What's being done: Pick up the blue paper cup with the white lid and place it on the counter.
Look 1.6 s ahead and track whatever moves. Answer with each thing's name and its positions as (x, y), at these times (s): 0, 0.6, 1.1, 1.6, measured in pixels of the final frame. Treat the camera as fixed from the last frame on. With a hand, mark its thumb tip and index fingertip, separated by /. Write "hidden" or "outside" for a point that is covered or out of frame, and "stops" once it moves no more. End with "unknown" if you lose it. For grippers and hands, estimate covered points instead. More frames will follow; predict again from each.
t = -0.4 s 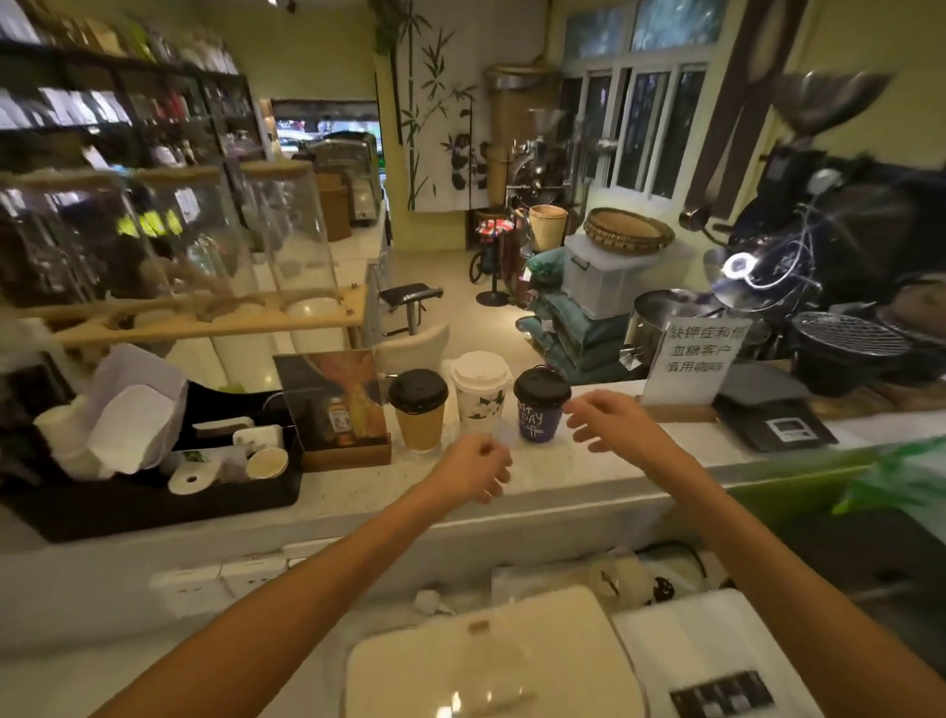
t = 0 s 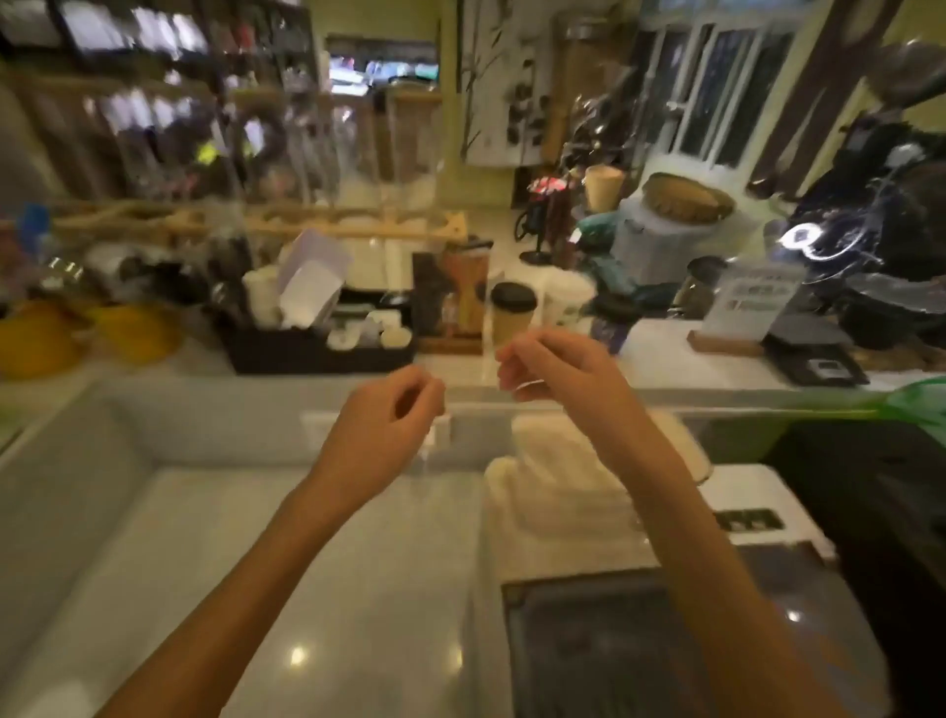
blue paper cup with white lid: hidden outside (104, 624) (563, 264)
left hand: (441, 382)/(447, 412) outside (99, 670)/(95, 625) (523, 286)/(523, 245)
right hand: (519, 341)/(498, 360) outside (106, 659)/(119, 578) (575, 283)/(595, 212)

